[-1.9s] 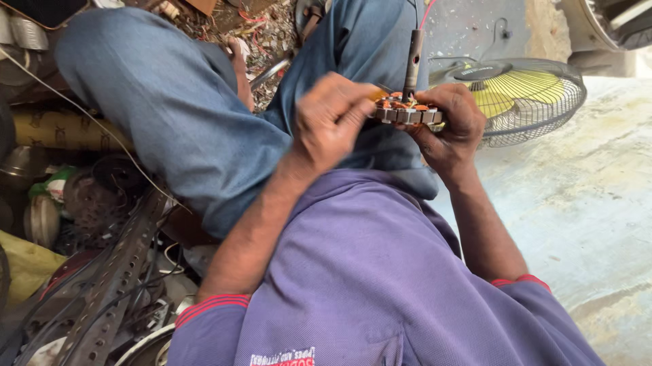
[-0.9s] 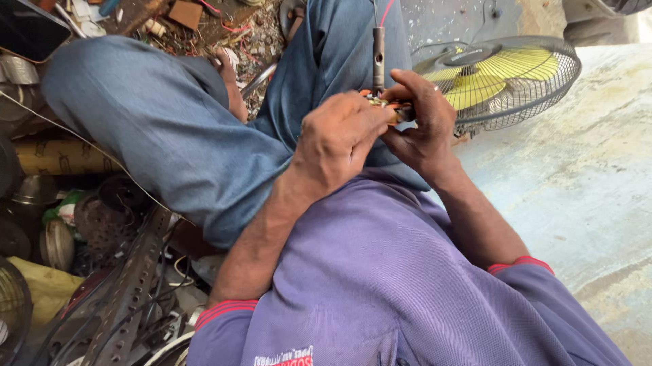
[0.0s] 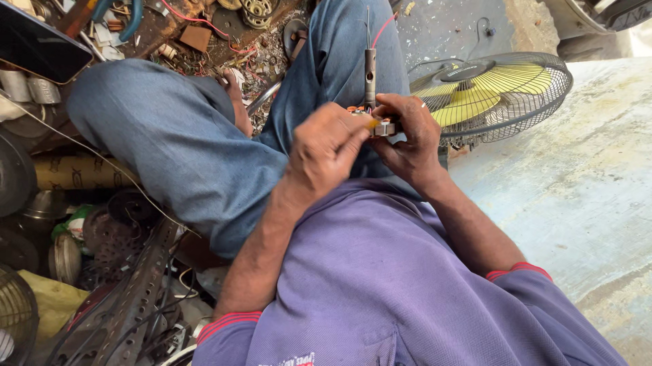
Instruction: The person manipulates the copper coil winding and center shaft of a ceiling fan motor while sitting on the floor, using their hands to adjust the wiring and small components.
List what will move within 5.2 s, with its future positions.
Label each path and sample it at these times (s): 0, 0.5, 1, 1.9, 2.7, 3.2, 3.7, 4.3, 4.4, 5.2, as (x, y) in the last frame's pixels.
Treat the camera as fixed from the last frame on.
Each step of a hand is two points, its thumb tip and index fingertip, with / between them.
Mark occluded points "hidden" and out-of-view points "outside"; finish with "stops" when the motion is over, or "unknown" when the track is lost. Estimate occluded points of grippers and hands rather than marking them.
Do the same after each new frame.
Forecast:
small yellow tool: (373, 124) (344, 120) (382, 127) hidden hidden hidden hidden hidden hidden hidden
left hand: (364, 130)/(366, 120) (340, 123)/(343, 116) (371, 142)/(372, 131) (346, 136)/(347, 130) (365, 150)/(366, 142) (346, 131)/(346, 128) (334, 125)/(336, 119) stops
right hand: (368, 130)/(383, 98) (375, 135)/(384, 115) (371, 131)/(384, 114) (378, 133)/(385, 111) (371, 127)/(384, 105) (365, 131)/(381, 105) (364, 133)/(380, 108) stops

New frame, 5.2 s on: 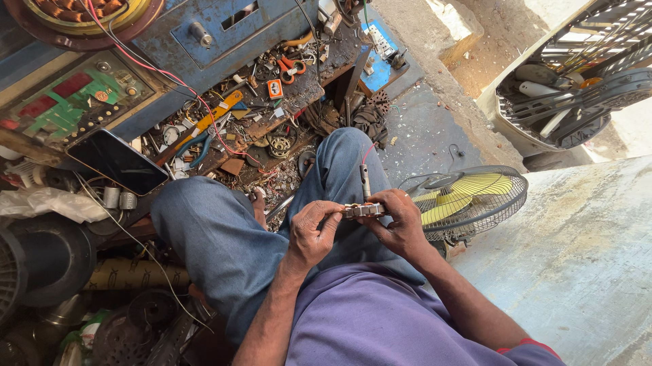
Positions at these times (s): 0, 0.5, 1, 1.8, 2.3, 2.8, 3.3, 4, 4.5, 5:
small yellow tool: hidden hidden hidden hidden hidden hidden hidden hidden (334, 208) (332, 226)
left hand: (338, 212)/(340, 209) (337, 211)/(339, 208) (339, 212)/(339, 210) (339, 212)/(339, 210) (339, 213)/(339, 209) (338, 212)/(338, 209) (338, 211)/(339, 207) (339, 211)/(339, 208) (331, 206)/(330, 204) (358, 223)/(351, 204)

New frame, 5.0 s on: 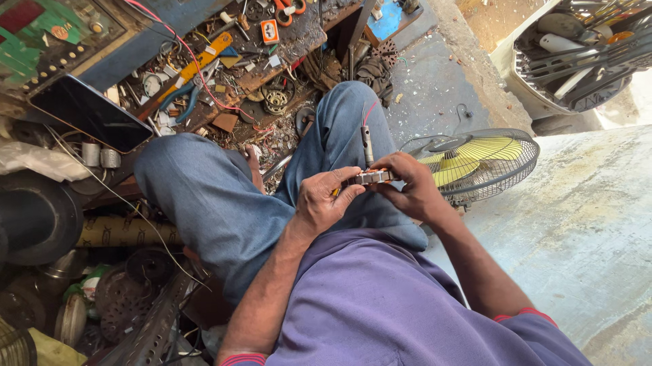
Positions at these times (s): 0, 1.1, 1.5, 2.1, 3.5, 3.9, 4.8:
ceiling fan stator with copper coils and shaft: (371, 176) (374, 178) (375, 177) (372, 175) (374, 174) (372, 171) (368, 159)
small yellow tool: (335, 191) (335, 192) (335, 190) (333, 189) (334, 188) (333, 185) (326, 169)
left hand: (363, 189)/(357, 168) (363, 192)/(359, 173) (363, 189)/(357, 171) (359, 187)/(353, 169) (361, 187)/(354, 169) (357, 182)/(350, 166) (354, 167)/(347, 154)
right hand: (372, 190)/(374, 169) (373, 199)/(385, 152) (382, 202)/(391, 145) (374, 191)/(380, 150) (373, 193)/(378, 155) (396, 180)/(409, 150) (380, 168)/(369, 185)

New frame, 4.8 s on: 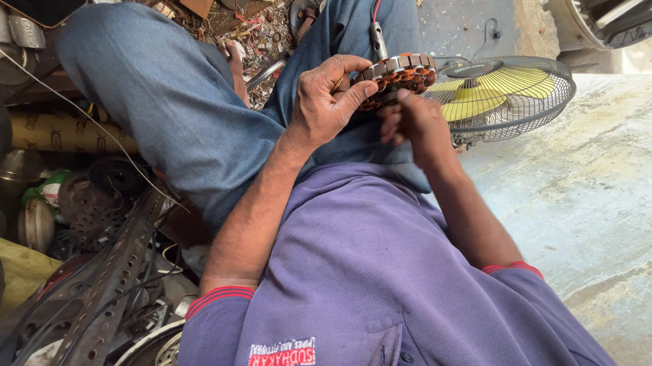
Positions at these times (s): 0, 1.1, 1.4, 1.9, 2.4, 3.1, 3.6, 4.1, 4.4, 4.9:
ceiling fan stator with copper coils and shaft: (392, 76) (396, 105) (392, 116) (387, 114) (400, 105) (399, 105) (409, 103) (398, 103) stops
small yellow tool: (337, 83) (346, 117) (348, 131) (336, 115) hidden hidden hidden hidden hidden (367, 107)
left hand: (375, 85)/(367, 66) (384, 123)/(383, 98) (379, 148)/(379, 119) (370, 131)/(373, 106) (342, 88)/(360, 68) (381, 111)/(390, 91) (400, 111)/(408, 95) (370, 105)/(374, 87) (364, 104)/(369, 94) (370, 109)/(368, 92)
right hand: (405, 90)/(385, 111) (404, 122)/(412, 86) (394, 136)/(401, 105) (389, 128)/(397, 99) (390, 122)/(405, 84) (382, 118)/(403, 92) (385, 113)/(404, 88) (381, 116)/(402, 90) (381, 116)/(402, 88) (384, 122)/(403, 89)

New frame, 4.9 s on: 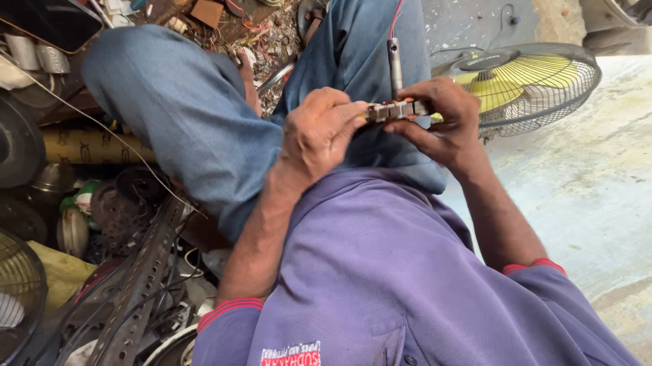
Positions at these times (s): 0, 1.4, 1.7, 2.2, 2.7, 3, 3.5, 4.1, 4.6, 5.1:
left hand: (367, 117)/(364, 101) (387, 123)/(388, 109) (356, 114)/(356, 103) (392, 119)/(390, 106) (385, 127)/(389, 113) (380, 123)/(380, 111) (383, 127)/(382, 113) (360, 118)/(364, 103) (344, 117)/(344, 105) (369, 125)/(370, 113)
right hand: (384, 128)/(400, 95) (389, 138)/(399, 113) (387, 133)/(396, 107) (388, 126)/(398, 100) (391, 126)/(403, 96) (389, 128)/(403, 104) (392, 129)/(398, 108) (398, 127)/(405, 103) (396, 125)/(401, 105) (390, 128)/(397, 110)

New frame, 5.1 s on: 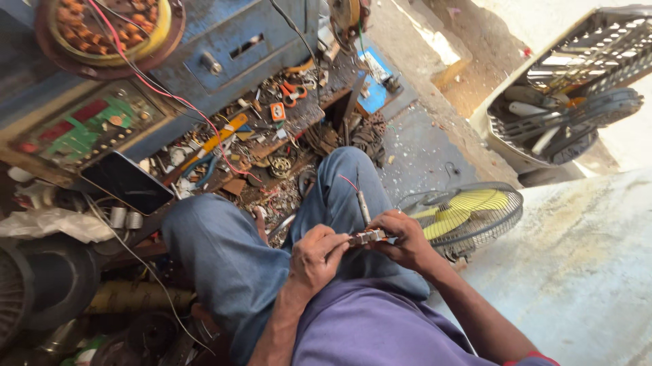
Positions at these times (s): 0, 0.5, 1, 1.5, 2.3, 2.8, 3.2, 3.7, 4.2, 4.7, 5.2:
small yellow tool: hidden (349, 260) (346, 263) (332, 257) (326, 260) (324, 261) (347, 232) (350, 234) (353, 236) hidden hidden
left hand: (350, 243)/(349, 234) (365, 253)/(364, 238) (361, 252)/(364, 240) (350, 246)/(351, 236) (357, 239)/(350, 233) (311, 243)/(331, 246) (346, 238)/(345, 216) (340, 240)/(343, 225) (352, 240)/(348, 230) (334, 236)/(331, 232) (347, 239)/(344, 227)
right hand: (368, 245)/(370, 232) (368, 245)/(369, 230) (367, 246)/(367, 231) (367, 244)/(369, 224) (363, 243)/(361, 228) (362, 241)/(363, 226) (360, 240)/(362, 223) (357, 239)/(359, 213) (356, 239)/(356, 212) (356, 239)/(359, 211) (355, 236)/(353, 214)

